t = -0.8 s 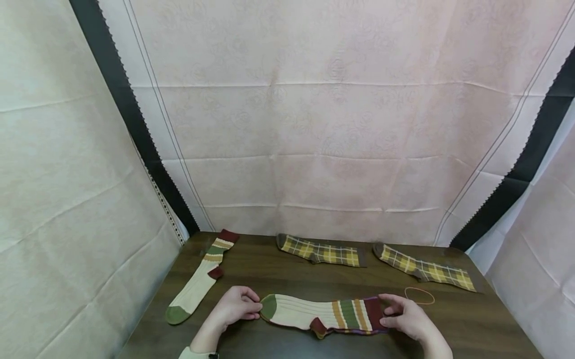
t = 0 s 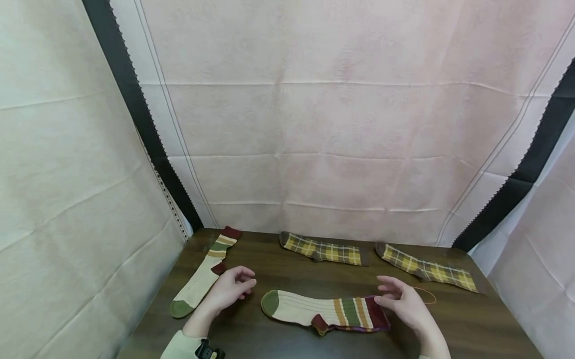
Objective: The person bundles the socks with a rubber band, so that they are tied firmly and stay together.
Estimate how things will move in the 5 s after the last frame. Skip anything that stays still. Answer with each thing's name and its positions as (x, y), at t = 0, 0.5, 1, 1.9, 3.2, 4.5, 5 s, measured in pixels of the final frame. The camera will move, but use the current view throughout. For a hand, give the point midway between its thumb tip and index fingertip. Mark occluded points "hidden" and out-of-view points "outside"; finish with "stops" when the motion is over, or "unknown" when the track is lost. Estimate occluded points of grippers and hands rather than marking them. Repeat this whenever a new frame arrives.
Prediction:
cream striped sock with green toe: (208, 270) (208, 270) (218, 255) (223, 256) (253, 278) (274, 275) (276, 275)
left hand: (252, 279) (230, 256) (225, 251) (232, 250) (281, 277) (295, 272) (296, 273)
right hand: (374, 288) (357, 281) (345, 284) (335, 284) (318, 280) (320, 269) (322, 269)

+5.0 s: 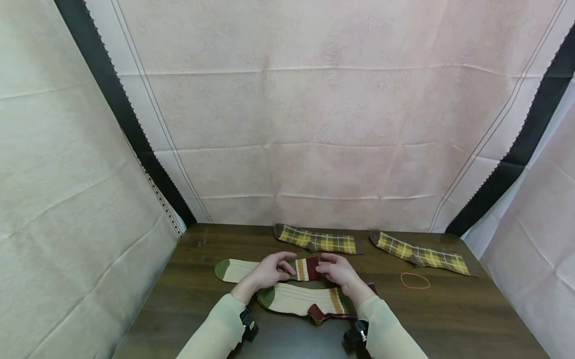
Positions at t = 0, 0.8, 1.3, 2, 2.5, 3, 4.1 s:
left hand: (291, 265) (291, 266) (291, 266) (263, 254) (215, 258) (218, 263) (219, 264)

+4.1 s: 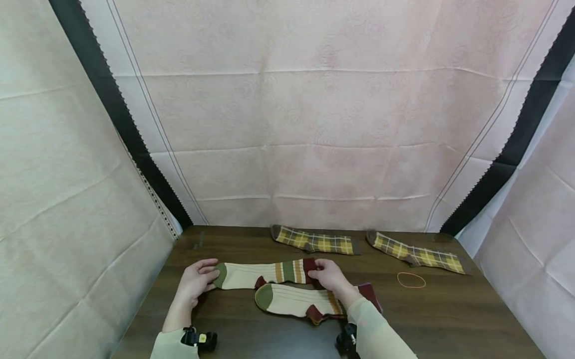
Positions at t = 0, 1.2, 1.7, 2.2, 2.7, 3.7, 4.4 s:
cream striped sock with green toe: (268, 274) (290, 271) (307, 284) (315, 292) (319, 294) (318, 299) (319, 300)
left hand: (216, 266) (233, 255) (251, 266) (260, 271) (265, 276) (266, 282) (265, 287)
right hand: (310, 267) (341, 259) (359, 267) (367, 273) (370, 276) (370, 284) (370, 291)

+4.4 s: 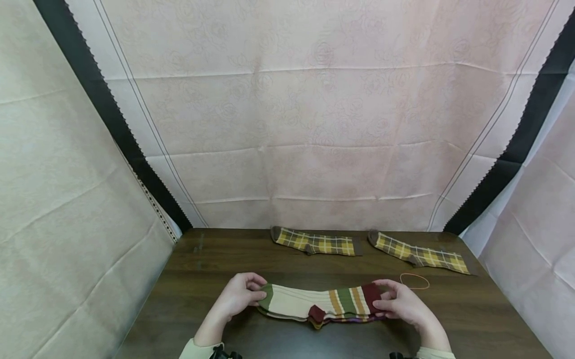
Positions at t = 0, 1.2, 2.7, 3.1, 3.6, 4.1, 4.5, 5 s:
yellow plaid sock: (314, 243) (314, 243) (314, 243) (314, 243) (314, 243) (315, 249) (315, 266) (318, 270)
left hand: (265, 290) (260, 292) (257, 292) (258, 283) (264, 270) (265, 266) (269, 266) (275, 253)
right hand: (372, 293) (374, 293) (376, 293) (365, 272) (342, 249) (339, 255) (345, 271) (359, 264)

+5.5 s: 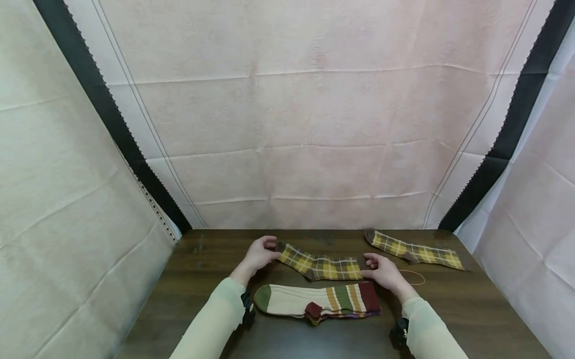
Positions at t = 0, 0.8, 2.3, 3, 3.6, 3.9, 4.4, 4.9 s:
yellow plaid sock: (317, 267) (319, 271) (315, 255) (316, 286) (317, 292) (317, 295) stops
left hand: (277, 246) (275, 255) (266, 247) (261, 265) (263, 273) (262, 279) (261, 288) (262, 291)
right hand: (360, 264) (360, 266) (363, 249) (370, 268) (373, 275) (371, 279) (366, 287) (366, 289)

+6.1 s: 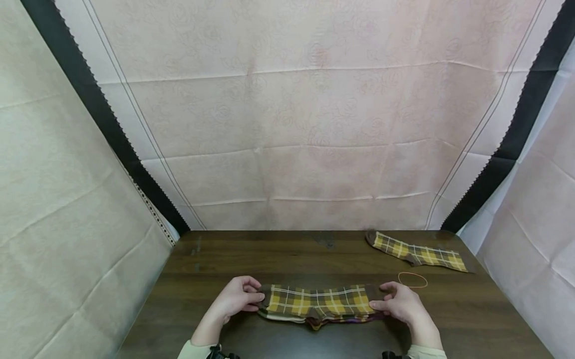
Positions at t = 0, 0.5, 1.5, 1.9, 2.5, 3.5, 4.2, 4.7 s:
yellow plaid sock: (416, 255) (416, 255) (416, 255) (416, 254) (398, 258) (357, 265) (330, 269) (322, 271)
left hand: (261, 293) (260, 295) (248, 274) (247, 273) (251, 274) (269, 264) (281, 261) (275, 266)
right hand: (372, 295) (374, 296) (389, 244) (382, 248) (367, 254) (336, 263) (312, 267) (302, 270)

